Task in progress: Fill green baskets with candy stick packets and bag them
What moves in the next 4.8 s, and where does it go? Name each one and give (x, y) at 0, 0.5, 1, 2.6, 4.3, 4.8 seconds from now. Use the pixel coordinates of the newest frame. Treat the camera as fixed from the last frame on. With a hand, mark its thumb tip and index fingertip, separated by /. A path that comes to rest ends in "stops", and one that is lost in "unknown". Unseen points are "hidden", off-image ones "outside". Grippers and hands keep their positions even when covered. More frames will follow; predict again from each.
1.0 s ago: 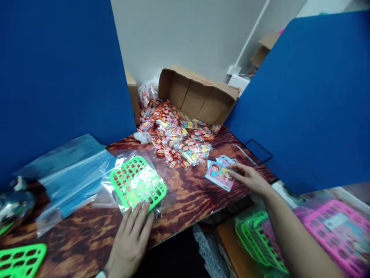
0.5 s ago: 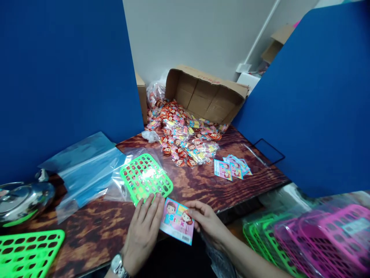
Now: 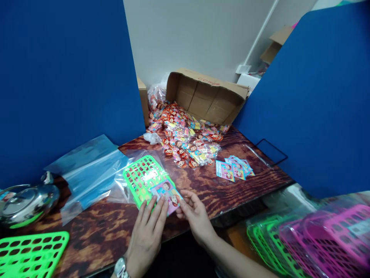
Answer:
pink cartoon picture card: (168, 195) (158, 185) (146, 180) outside hidden outside
bagged green basket with lid: (148, 181) (148, 181) (148, 181) (92, 274) hidden outside
left hand: (153, 223)/(169, 204) (157, 222)/(169, 203) (156, 228)/(172, 207) outside unknown
right hand: (181, 200)/(181, 194) (164, 225)/(158, 204) (154, 209)/(145, 194) (142, 242)/(130, 214) (104, 261)/(97, 239) (74, 258)/(61, 255)

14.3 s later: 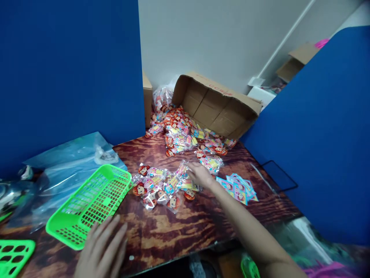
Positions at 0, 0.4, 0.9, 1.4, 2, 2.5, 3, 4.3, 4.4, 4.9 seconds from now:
bunch of candy stick packets: (156, 189) (156, 186) (156, 189) (156, 189) (156, 189) (158, 183) (167, 188) (161, 194) (161, 194) (160, 190)
left hand: (119, 244)/(126, 229) (162, 210)/(167, 196) (148, 230)/(155, 214) (137, 237)/(139, 216) (146, 224)/(148, 206) (161, 185)/(158, 175) (163, 196)/(163, 180) (146, 191)/(151, 182) (145, 188)/(150, 178) (153, 178)/(150, 175)
right hand: (186, 172)/(182, 164) (174, 203)/(168, 190) (192, 184)/(196, 174) unknown

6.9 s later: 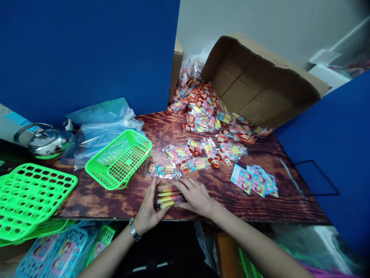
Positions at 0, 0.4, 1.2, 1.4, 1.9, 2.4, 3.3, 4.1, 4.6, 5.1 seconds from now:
small bunch of candy stick packets: (178, 153) (178, 153) (178, 153) (178, 152) (173, 155) (163, 158) hidden (181, 151) (182, 153) (179, 157)
candy stick packet with blue cartoon figure: (162, 169) (162, 169) (162, 169) (162, 169) (162, 169) (159, 167) (195, 164) stops
left hand: (168, 204)/(155, 179) (168, 205)/(156, 179) (162, 204)/(161, 185) (161, 205)/(162, 188) (161, 206)/(162, 190) (161, 207)/(163, 190) (162, 206)/(163, 190) (162, 206)/(162, 190) (163, 206)/(162, 189) (162, 205)/(162, 192)
right hand: (177, 205)/(171, 181) (178, 204)/(171, 182) (171, 186)/(166, 178) (175, 166)/(175, 152) (172, 162)/(170, 150) (163, 176)/(161, 179) unknown

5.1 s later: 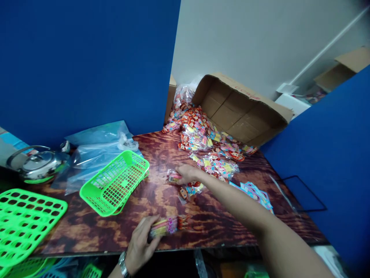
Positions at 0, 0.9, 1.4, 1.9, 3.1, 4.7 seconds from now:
bunch of candy stick packets: (166, 226) (166, 224) (167, 225) (169, 223) (173, 234) (172, 244)
small bunch of candy stick packets: (175, 177) (162, 209) (163, 211) (164, 210) (176, 218) (175, 226)
candy stick packets with red cartoon figures: (217, 167) (217, 167) (217, 167) (217, 167) (184, 170) hidden
left hand: (159, 232)/(159, 216) (156, 228)/(161, 221) (157, 230)/(162, 223) (156, 227)/(161, 213) (160, 234)/(166, 216) (159, 243)/(168, 224)
right hand: (177, 181)/(177, 173) (165, 219)/(156, 198) (168, 224)/(162, 202) (164, 218)/(162, 205) (184, 164)/(188, 157) unknown

